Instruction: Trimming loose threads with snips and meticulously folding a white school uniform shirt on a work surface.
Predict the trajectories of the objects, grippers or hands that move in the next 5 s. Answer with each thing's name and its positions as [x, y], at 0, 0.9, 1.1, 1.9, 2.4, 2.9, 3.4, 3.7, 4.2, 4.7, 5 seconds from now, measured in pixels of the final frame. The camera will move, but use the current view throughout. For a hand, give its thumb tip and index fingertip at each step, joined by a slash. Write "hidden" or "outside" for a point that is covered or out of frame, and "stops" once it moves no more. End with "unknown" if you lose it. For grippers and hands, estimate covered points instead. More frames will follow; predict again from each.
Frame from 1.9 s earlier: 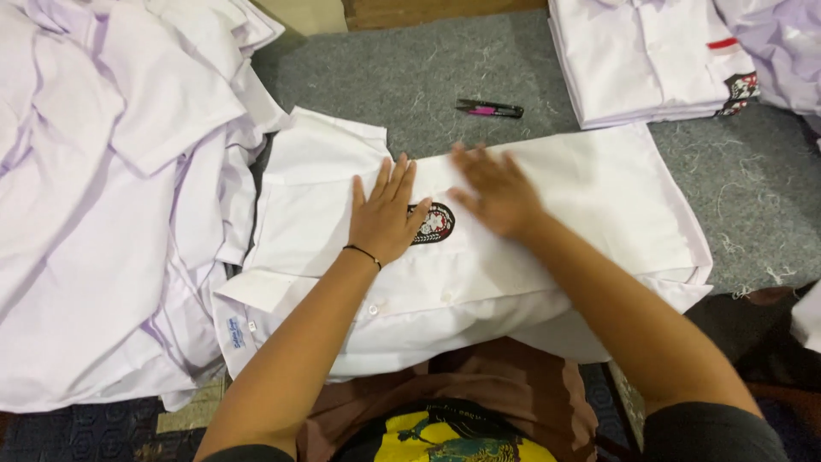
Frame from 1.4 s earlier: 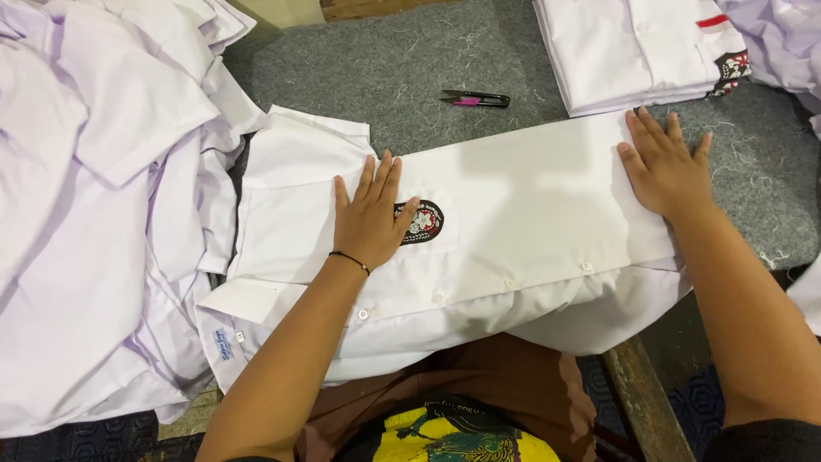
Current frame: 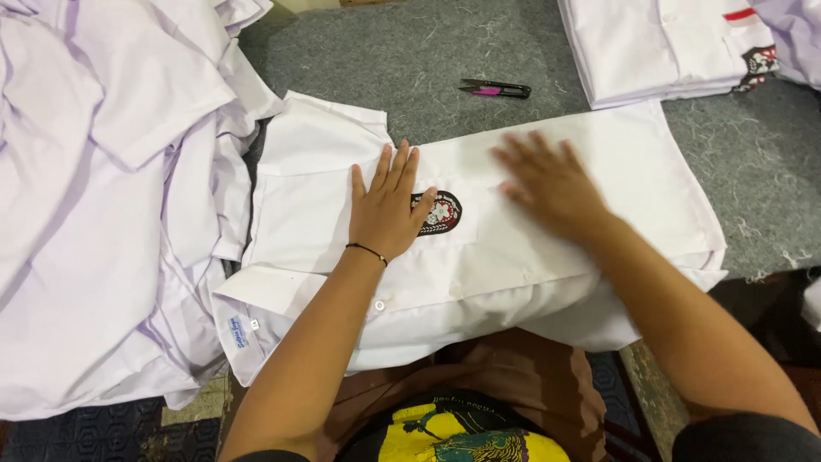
right hand: [510, 187]/[501, 152] [640, 152]/[651, 121] [638, 152]/[651, 122] stops

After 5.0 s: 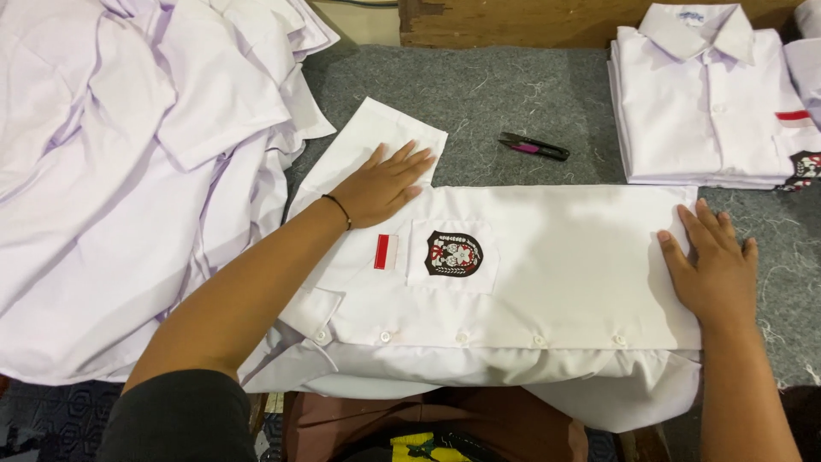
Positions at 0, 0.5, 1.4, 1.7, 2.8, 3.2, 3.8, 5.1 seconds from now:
white school uniform shirt: [490, 326] [490, 326] [490, 326] [490, 326] [486, 294] [486, 236] [486, 253] [485, 248]
left hand: [418, 184]/[433, 154] [403, 149]/[413, 120] [362, 153]/[359, 124] [326, 168]/[330, 144] [290, 114]/[289, 117] [299, 69]/[295, 72] [287, 263]/[279, 263] [258, 331]/[245, 327]
right hand: [665, 238]/[681, 209] [663, 238]/[680, 209] [664, 236]/[682, 209] [665, 237]/[680, 211] [762, 144]/[766, 177] [747, 78]/[749, 102] [723, 274]/[722, 281] [733, 258]/[738, 255]

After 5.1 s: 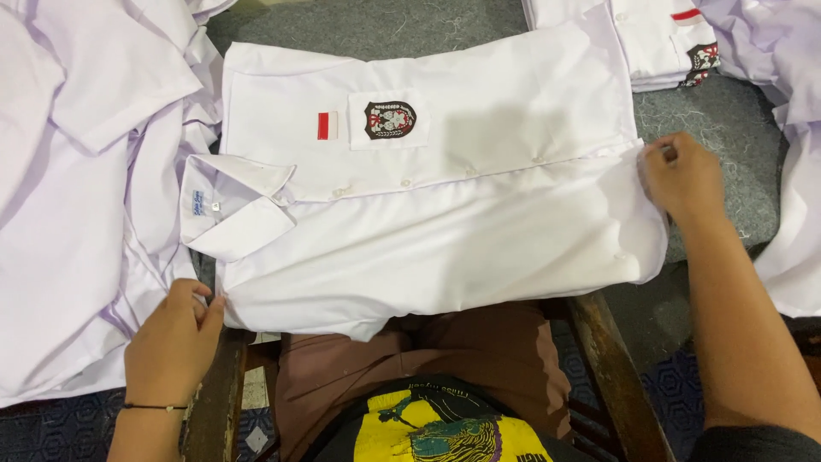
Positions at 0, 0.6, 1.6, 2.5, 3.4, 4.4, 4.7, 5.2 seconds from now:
left hand: [221, 301]/[206, 301] [315, 296]/[317, 286] [315, 298]/[323, 286] [315, 300]/[323, 286] [318, 301]/[323, 287] [224, 310]/[195, 301] [235, 309]/[201, 302] [226, 310]/[220, 324]
right hand: [650, 149]/[655, 147] [629, 122]/[631, 127] [621, 147]/[633, 134] [630, 118]/[633, 134] [650, 151]/[650, 151] [654, 262]/[663, 276] [656, 265]/[663, 267] [696, 258]/[710, 266]

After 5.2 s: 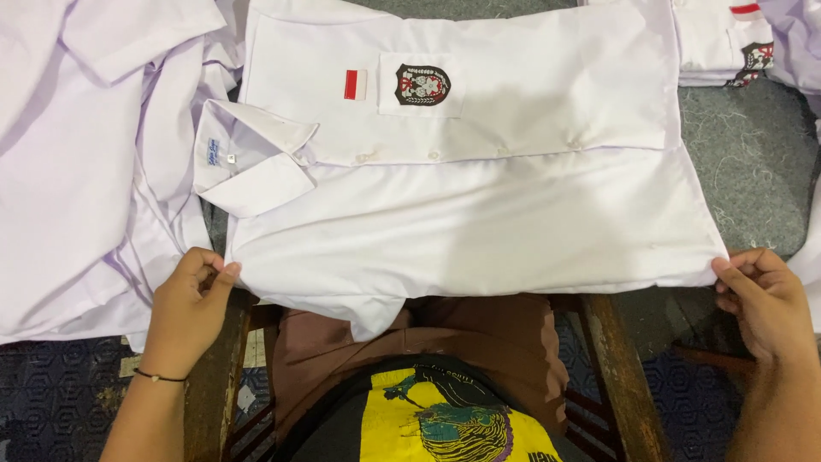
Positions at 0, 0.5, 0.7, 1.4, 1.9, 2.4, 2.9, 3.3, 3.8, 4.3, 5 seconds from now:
left hand: [233, 264]/[226, 277] [246, 282]/[227, 282] [237, 250]/[221, 237] [261, 153]/[237, 169] [333, 252]/[320, 238] [312, 283]/[322, 281] [334, 280]/[331, 267] [359, 179]/[369, 166] [408, 227]/[399, 180] [496, 316]/[511, 300] [523, 295]/[540, 260]
right hand: [715, 262]/[728, 271] [694, 271]/[706, 272] [696, 269]/[698, 277] [696, 270]/[692, 281] [718, 220]/[714, 232] [676, 163]/[687, 172] [627, 158]/[651, 142] [353, 242]/[350, 201] [609, 223]/[639, 186] [536, 214]/[531, 178] [646, 185]/[647, 155]

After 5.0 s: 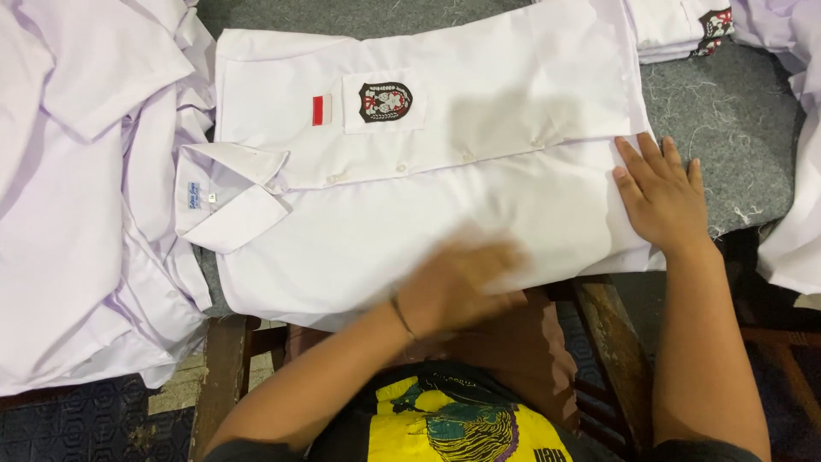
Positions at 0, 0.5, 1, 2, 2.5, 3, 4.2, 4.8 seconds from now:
left hand: [508, 294]/[522, 257] [557, 379]/[593, 345] [567, 344]/[577, 286] [570, 314]/[590, 254] [554, 340]/[578, 288] [530, 363]/[545, 337] [517, 339]/[548, 303] [507, 364]/[519, 336]

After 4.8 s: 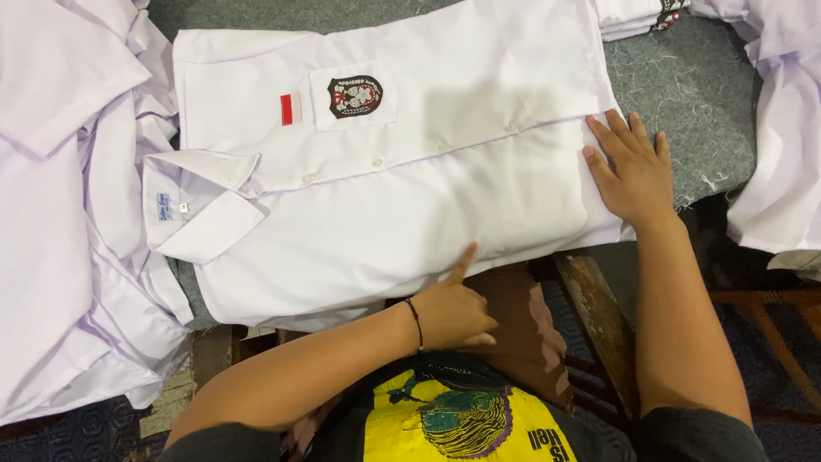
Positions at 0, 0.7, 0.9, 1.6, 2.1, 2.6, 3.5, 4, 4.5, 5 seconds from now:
white school uniform shirt: [408, 157] [408, 157] [408, 157] [408, 157] [417, 159] [414, 116] [399, 107] stops
left hand: [495, 344]/[505, 316] [355, 243]/[350, 201] [319, 251]/[314, 209] [213, 228]/[222, 226] [219, 127]/[184, 121] [165, 48]/[150, 44] [232, 256]/[208, 249] [207, 262]/[212, 271] [219, 288]/[208, 282] [262, 238]/[258, 224]
right hand: [589, 149]/[591, 119] [409, 238]/[397, 199] [474, 205]/[467, 165] [638, 97]/[635, 98] [597, 53]/[599, 71] outside/[630, 4] [623, 129]/[642, 140] [662, 139]/[664, 156] [645, 178]/[650, 153] [538, 168]/[529, 142]

